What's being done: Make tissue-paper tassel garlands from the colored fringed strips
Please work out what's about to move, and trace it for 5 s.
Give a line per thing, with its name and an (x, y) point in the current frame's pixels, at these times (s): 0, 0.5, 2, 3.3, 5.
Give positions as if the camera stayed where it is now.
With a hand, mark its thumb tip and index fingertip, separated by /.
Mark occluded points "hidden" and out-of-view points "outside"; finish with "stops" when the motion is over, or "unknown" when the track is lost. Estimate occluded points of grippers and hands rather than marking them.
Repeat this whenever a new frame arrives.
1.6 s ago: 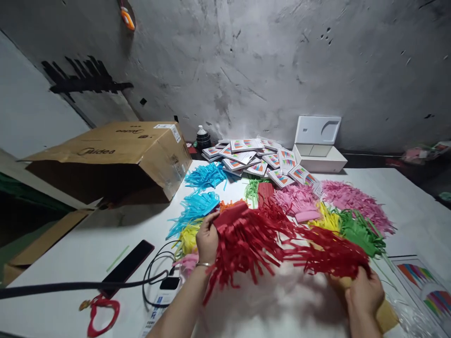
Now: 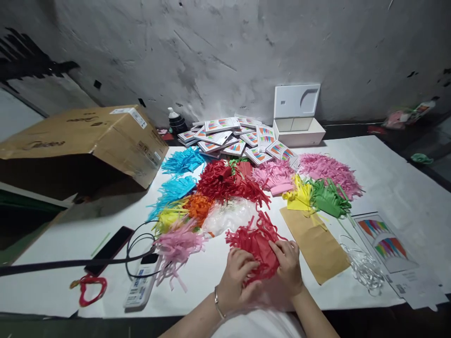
thin stack of red fringed tissue sheets: (257, 249) (265, 253) (238, 258) (243, 248) (256, 250)
right hand: (279, 254)/(267, 243) (286, 259)/(275, 252) (257, 277)/(250, 272) unknown

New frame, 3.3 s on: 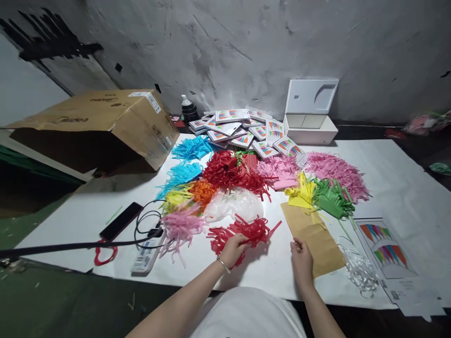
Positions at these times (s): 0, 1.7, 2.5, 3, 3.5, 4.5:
thin stack of red fringed tissue sheets: (241, 235) (253, 239) (259, 247) (253, 252) (253, 245) (249, 244)
left hand: (249, 243)/(254, 244) (261, 258)/(263, 257) (260, 268)/(265, 262) (229, 250)/(233, 243) (270, 256)/(268, 235) (245, 263)/(252, 258)

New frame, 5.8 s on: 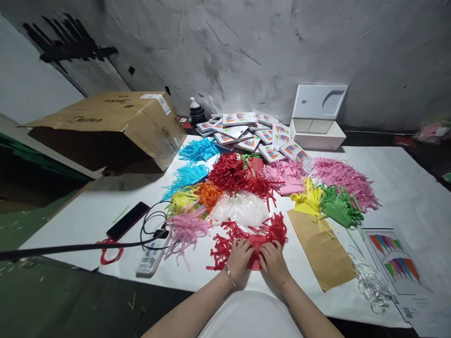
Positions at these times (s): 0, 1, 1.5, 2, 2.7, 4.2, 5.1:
thin stack of red fringed tissue sheets: (254, 245) (252, 248) (253, 250) (252, 249) (252, 251) (253, 250) (263, 238)
left hand: (252, 256)/(257, 252) (247, 245)/(247, 238) (243, 245)/(244, 247) (243, 245)/(244, 247) (246, 243)/(246, 242) (252, 244)/(252, 245) (268, 251)/(274, 247)
right hand: (260, 254)/(257, 252) (260, 247)/(257, 249) (263, 248)/(262, 247) (263, 244)/(261, 247) (261, 244)/(257, 247) (259, 243)/(255, 246) (304, 252)/(296, 247)

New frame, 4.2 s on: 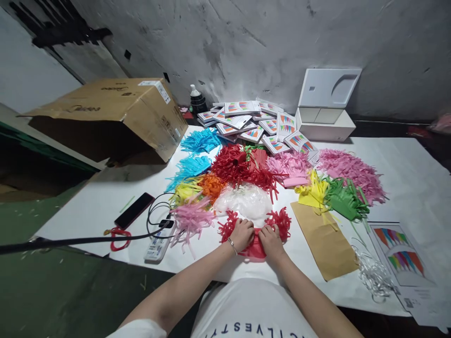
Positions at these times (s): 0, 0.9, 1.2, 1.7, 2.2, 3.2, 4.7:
thin stack of red fringed tissue sheets: (256, 240) (267, 230) (265, 236) (260, 239) (253, 238) (248, 231) (247, 231)
left hand: (256, 235)/(255, 236) (272, 243)/(278, 240) (284, 243)/(282, 247) (273, 250)/(271, 251) (264, 237)/(264, 237) (238, 214)/(245, 213) (248, 211)/(246, 212)
right hand: (262, 234)/(258, 237) (309, 245)/(300, 240) (288, 247)/(279, 242) (280, 247)/(272, 241) (266, 244)/(260, 234) (257, 206)/(256, 212) (253, 216)/(250, 221)

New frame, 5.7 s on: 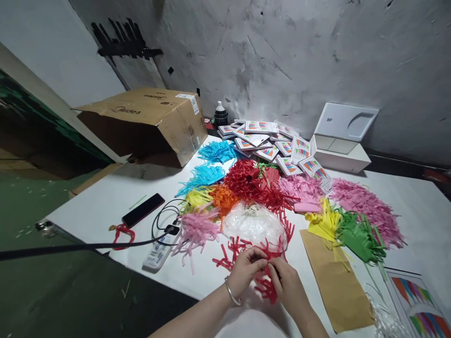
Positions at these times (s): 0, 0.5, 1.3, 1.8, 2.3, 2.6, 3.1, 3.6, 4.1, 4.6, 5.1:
left hand: (269, 261)/(266, 258) (270, 267)/(267, 264) (266, 269)/(265, 264) (266, 270)/(264, 267) (267, 272)/(265, 267) (266, 269)/(266, 267) (268, 273)/(267, 273) (272, 278)/(268, 275) (272, 279)/(269, 277) stops
right hand: (270, 266)/(264, 270) (271, 271)/(265, 276) (271, 274)/(264, 274) (270, 277)/(263, 274) (270, 276)/(265, 270) (275, 275)/(268, 274) (273, 280)/(268, 273) (275, 279)/(270, 270) (276, 279)/(268, 272) (278, 278)/(271, 277) (275, 280)/(268, 285)

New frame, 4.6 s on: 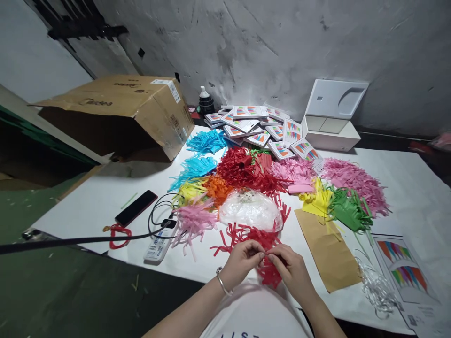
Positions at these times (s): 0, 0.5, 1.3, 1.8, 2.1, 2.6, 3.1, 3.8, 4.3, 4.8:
single red fringed tissue sheet: hidden hidden hidden hidden hidden (235, 230) (171, 207) stops
left hand: (267, 254)/(265, 254) (268, 254)/(266, 257) (267, 255)/(266, 255) (265, 257)/(265, 261) (257, 258)/(261, 260) (199, 224)/(201, 223) (254, 259)/(260, 246) (253, 265)/(255, 256) (258, 273)/(261, 253) (255, 269)/(263, 262)
right hand: (273, 255)/(266, 255) (270, 257)/(264, 262) (270, 259)/(264, 258) (270, 261)/(263, 260) (269, 263)/(261, 261) (258, 255)/(257, 239) (259, 258)/(251, 249) (266, 262)/(261, 258) (266, 258)/(264, 257) (282, 263)/(278, 252)

